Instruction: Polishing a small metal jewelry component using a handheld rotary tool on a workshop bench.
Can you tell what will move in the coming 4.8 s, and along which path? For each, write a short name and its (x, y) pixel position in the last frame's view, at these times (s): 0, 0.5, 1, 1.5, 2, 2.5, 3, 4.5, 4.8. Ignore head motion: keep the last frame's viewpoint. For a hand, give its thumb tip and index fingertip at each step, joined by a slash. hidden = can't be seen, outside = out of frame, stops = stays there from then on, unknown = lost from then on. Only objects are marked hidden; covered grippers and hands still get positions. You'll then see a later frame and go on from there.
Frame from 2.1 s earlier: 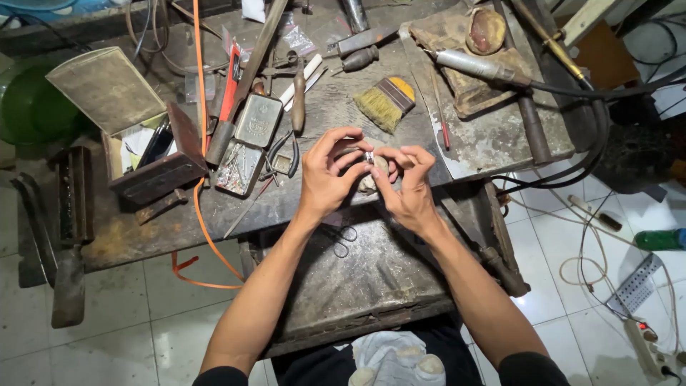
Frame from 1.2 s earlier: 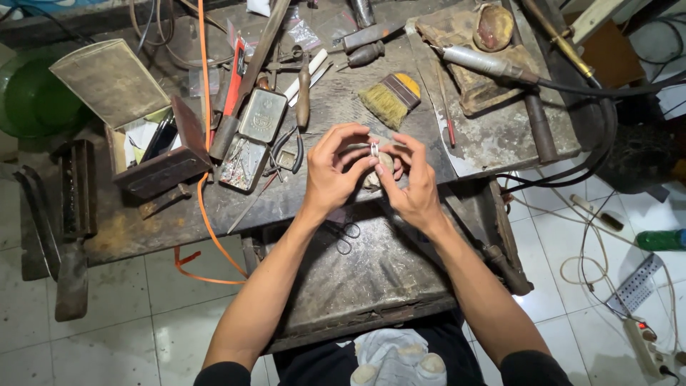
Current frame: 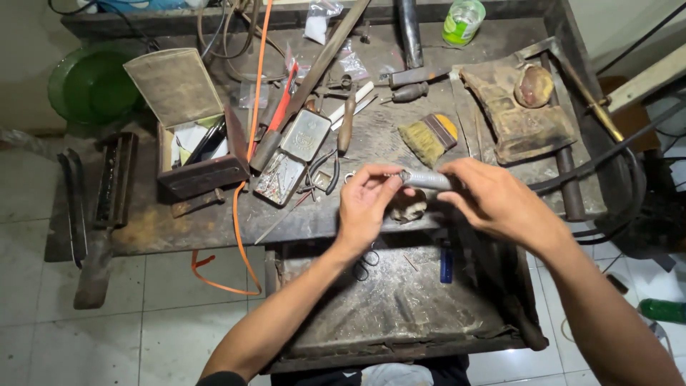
silver rotary tool handpiece: (434, 180) (445, 201) (434, 204) (437, 200) (433, 202) (435, 199) (438, 195) (433, 189) (447, 201)
left hand: (397, 180)/(400, 168) (396, 222)/(391, 219) (397, 215)/(394, 211) (392, 209)/(388, 204) (405, 209)/(403, 198) (404, 203)/(405, 191) (398, 204)/(400, 192) (379, 190)/(380, 189) (332, 163)/(332, 167)
right hand: (447, 196)/(438, 173) (321, 192)/(323, 185) (312, 193)/(318, 189) (304, 198)/(314, 182) (381, 170)/(383, 168) (418, 202)/(413, 195) (416, 200)/(403, 197) (403, 198)/(392, 182) (413, 193)/(401, 181)

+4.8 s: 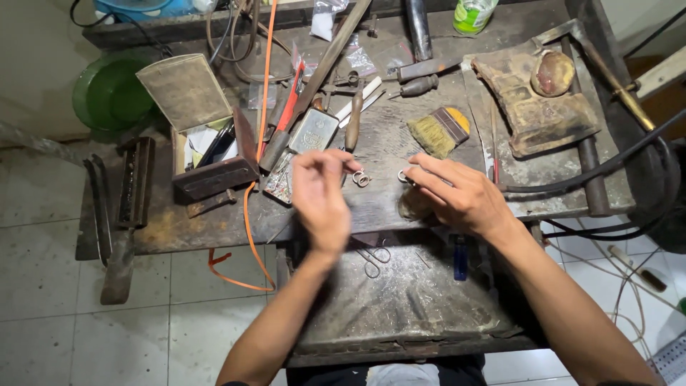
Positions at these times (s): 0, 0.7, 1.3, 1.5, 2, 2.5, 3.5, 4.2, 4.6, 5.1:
silver rotary tool handpiece: (452, 193) (457, 199) (456, 204) (453, 204) (450, 202) (452, 203) (452, 203) (441, 189) (435, 185) (438, 179)
left hand: (336, 157)/(336, 161) (210, 73)/(173, 23) (277, 161)/(283, 154) (289, 173)/(291, 162) (291, 174)/(287, 142) (280, 170)/(287, 156) (286, 168)/(287, 148) (375, 184)/(380, 183) (369, 182)/(371, 185) (367, 181)/(367, 184)
right hand: (419, 185)/(407, 174) (424, 200)/(410, 184) (422, 205)/(411, 196) (420, 207)/(411, 196) (419, 206)/(410, 194) (419, 206)/(409, 193) (419, 203)/(408, 190) (406, 192)/(406, 166) (407, 184)/(397, 174) (423, 170)/(409, 170)

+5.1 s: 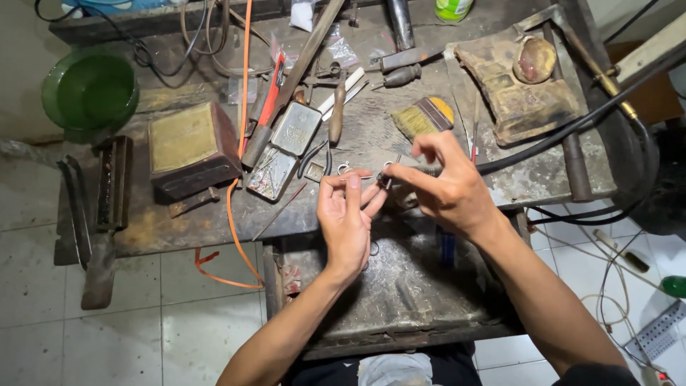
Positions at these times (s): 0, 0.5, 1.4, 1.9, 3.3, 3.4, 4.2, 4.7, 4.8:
T-shaped metal chuck key: (393, 168) (385, 178) (385, 176) (386, 178) (384, 166) (386, 160) (390, 173) (392, 181) (392, 186)
left hand: (351, 178)/(352, 181) (354, 182)/(355, 184) (354, 182)/(355, 185) (357, 183)/(355, 185) (387, 190)/(371, 174) (386, 189)/(371, 175) (374, 185)/(366, 186) (379, 189)/(373, 183) (380, 189)/(374, 192)
right hand: (407, 165)/(392, 166) (399, 177)/(382, 175) (410, 176)/(389, 180) (390, 196)/(390, 182) (415, 186)/(398, 183) (429, 183)/(402, 178) (397, 186)/(398, 183) (399, 184)/(401, 181) (405, 185)/(411, 191)

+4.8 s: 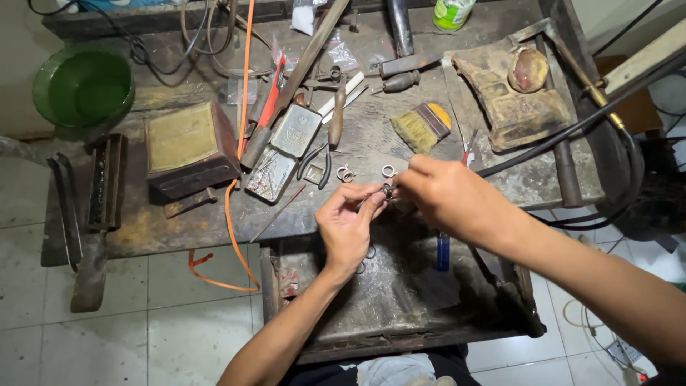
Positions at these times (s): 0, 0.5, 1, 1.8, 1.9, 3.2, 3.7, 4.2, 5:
silver rotary tool handpiece: (420, 187) (420, 187) (418, 186) (403, 181) (405, 180) (454, 230) (450, 233) (437, 236) (438, 236)
T-shaped metal chuck key: (393, 188) (395, 192) (392, 191) (386, 146) (385, 144) (376, 136) stops
thin metal bur bit: hidden hidden hidden hidden hidden (401, 238) (400, 243) (390, 248) (389, 248)
left hand: (381, 191)/(375, 194) (384, 193)/(376, 197) (377, 191)/(371, 198) (366, 183)/(362, 187) (366, 183)/(363, 186) (385, 243)/(382, 244) (370, 246)/(375, 257) (366, 238)/(370, 253) (370, 239)/(374, 255)
right hand: (406, 187)/(412, 193) (414, 192)/(408, 192) (412, 199)/(408, 206) (393, 136)/(397, 114) (390, 142)/(390, 119) (452, 232)/(462, 216) (437, 236)/(455, 220) (426, 238)/(445, 219) (428, 238)/(445, 219)

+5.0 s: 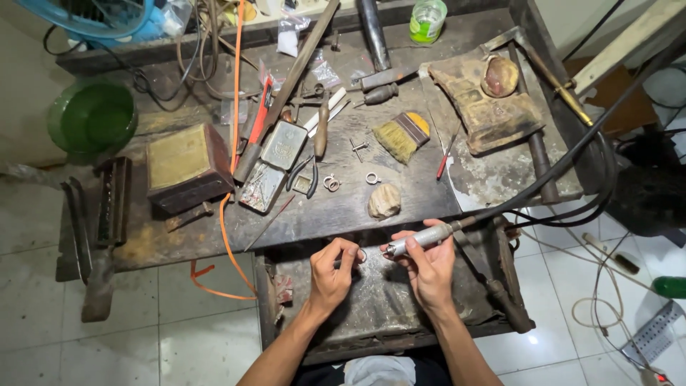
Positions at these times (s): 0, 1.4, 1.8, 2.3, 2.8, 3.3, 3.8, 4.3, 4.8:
silver rotary tool handpiece: (422, 239) (459, 232) (463, 220) (460, 222) (462, 212) (465, 180) (465, 185) (462, 185) (457, 182)
small silver ring: (333, 186) (333, 186) (333, 186) (333, 186) (333, 186) (333, 186) (379, 178) (393, 180) (391, 181)
thin metal bur bit: (376, 252) (403, 238) (409, 226) (407, 230) (407, 219) (409, 177) (410, 183) (406, 182) (403, 177)
left hand: (353, 243)/(359, 259) (348, 240)/(349, 246) (282, 306)/(269, 290) (234, 307)/(243, 309) (259, 327)/(258, 343) (321, 221)/(320, 217) (380, 178)/(380, 174) (391, 183)/(387, 179) (389, 180)/(392, 170)
right hand: (412, 240)/(429, 222) (436, 233)/(468, 220) (444, 219)/(474, 206) (440, 222)/(467, 210) (442, 212)/(470, 201) (455, 175)/(479, 166) (458, 180)/(480, 172) (451, 180)/(477, 174) (449, 180)/(474, 174)

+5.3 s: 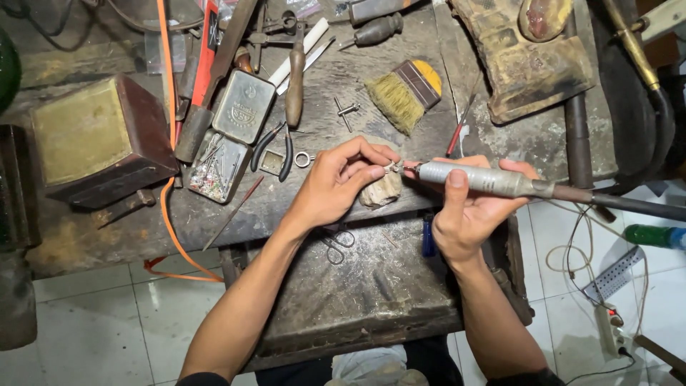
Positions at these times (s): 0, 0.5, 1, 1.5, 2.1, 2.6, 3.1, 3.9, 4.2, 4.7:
small silver ring: (363, 157) (363, 157) (363, 157) (381, 165) (384, 168) (389, 168) stops
small silver ring: (392, 167) (386, 165) (316, 141) (308, 140) stops
left hand: (385, 169)/(387, 163) (379, 167)/(385, 151) (309, 148)/(320, 128) (375, 167)/(382, 143) (377, 168)/(388, 153) (382, 171)/(388, 163) (383, 172)/(385, 165) stops
right hand: (463, 169)/(506, 167) (458, 169)/(500, 168) (459, 171)/(502, 167) (458, 172)/(496, 167) (458, 176)/(488, 172) (454, 172)/(488, 170) (454, 173)/(487, 171) (448, 172)/(483, 169) (459, 176)/(492, 173) (447, 175)/(486, 172)

